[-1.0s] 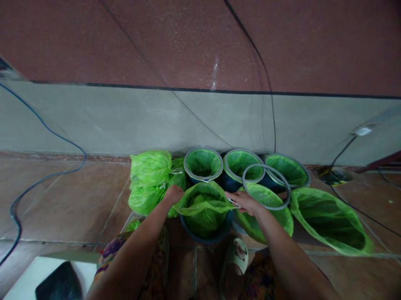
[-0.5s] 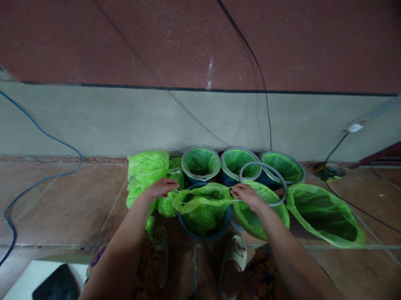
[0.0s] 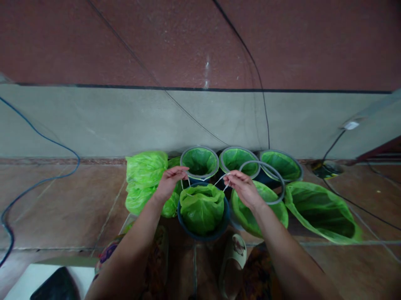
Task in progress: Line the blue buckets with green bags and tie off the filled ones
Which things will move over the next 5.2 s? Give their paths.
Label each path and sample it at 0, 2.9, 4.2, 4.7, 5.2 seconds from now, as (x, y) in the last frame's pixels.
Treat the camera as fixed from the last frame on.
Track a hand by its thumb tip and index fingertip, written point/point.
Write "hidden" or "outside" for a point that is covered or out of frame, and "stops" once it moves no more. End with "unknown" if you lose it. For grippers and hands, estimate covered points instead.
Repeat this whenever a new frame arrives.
filled green drawstring bag: (202, 208) (216, 210) (212, 203) stops
left hand: (187, 174)/(189, 170) (200, 219)/(204, 213) (201, 203)/(199, 197) (210, 191)/(210, 183) (205, 181)/(206, 186)
right hand: (228, 177)/(227, 177) (226, 174)/(228, 177) (219, 174)/(221, 177) (222, 171)/(221, 174) (227, 164)/(227, 168)

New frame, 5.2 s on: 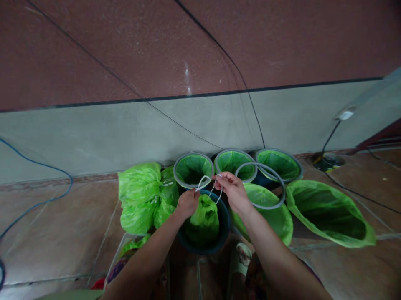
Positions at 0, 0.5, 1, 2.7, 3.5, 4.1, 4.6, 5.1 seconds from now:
filled green drawstring bag: (204, 218) (203, 222) (205, 226) (203, 229) (201, 230) (200, 231) (199, 234) (202, 234)
right hand: (216, 176)/(218, 179) (214, 184)/(216, 188) (197, 197)/(199, 198) (209, 209)/(202, 205) (207, 204)/(204, 205) (209, 203)/(209, 209) (210, 211)/(200, 210) (208, 207)/(203, 208)

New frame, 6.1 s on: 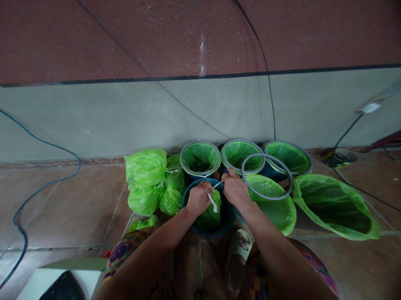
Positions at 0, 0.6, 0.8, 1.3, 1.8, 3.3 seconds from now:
left hand: (209, 193)/(211, 194) (212, 191)/(213, 194) (212, 192)/(212, 196) (208, 182)/(207, 191) (212, 191)/(212, 190) (208, 189)/(213, 188)
right hand: (229, 182)/(223, 181) (213, 185)/(216, 197) (215, 186)/(215, 192) (214, 182)/(215, 188) (211, 185)/(210, 188) (213, 189)/(211, 194)

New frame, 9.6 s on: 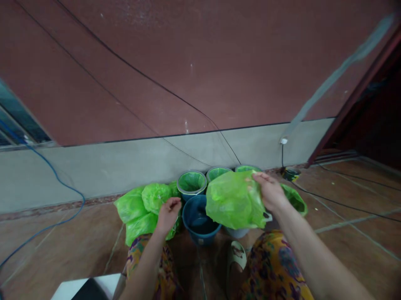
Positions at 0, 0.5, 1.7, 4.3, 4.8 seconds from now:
empty green plastic bag: (235, 200) (226, 194) (228, 187) (218, 221) (219, 234)
left hand: (182, 203)/(182, 202) (199, 206)/(201, 202) (179, 199)/(182, 196) (191, 211)/(199, 217) (199, 213)/(203, 219)
right hand: (252, 175)/(254, 177) (208, 200)/(202, 196) (271, 182)/(260, 170) (216, 277)/(205, 277) (202, 286)/(196, 288)

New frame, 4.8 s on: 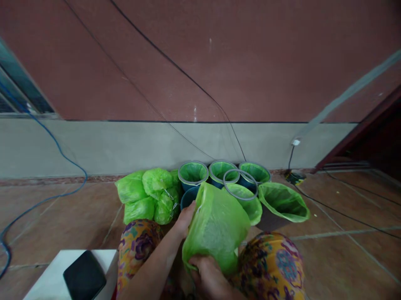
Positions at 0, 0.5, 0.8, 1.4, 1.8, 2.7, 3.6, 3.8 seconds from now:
empty green plastic bag: (216, 227) (206, 223) (178, 239) (156, 253) (142, 263) (223, 184) (219, 207) (217, 210)
left hand: (198, 203)/(202, 210) (192, 214)/(192, 213) (161, 224)/(160, 219) unknown
right hand: (194, 274)/(188, 275) (201, 232)/(196, 228) (185, 222)/(181, 220) unknown

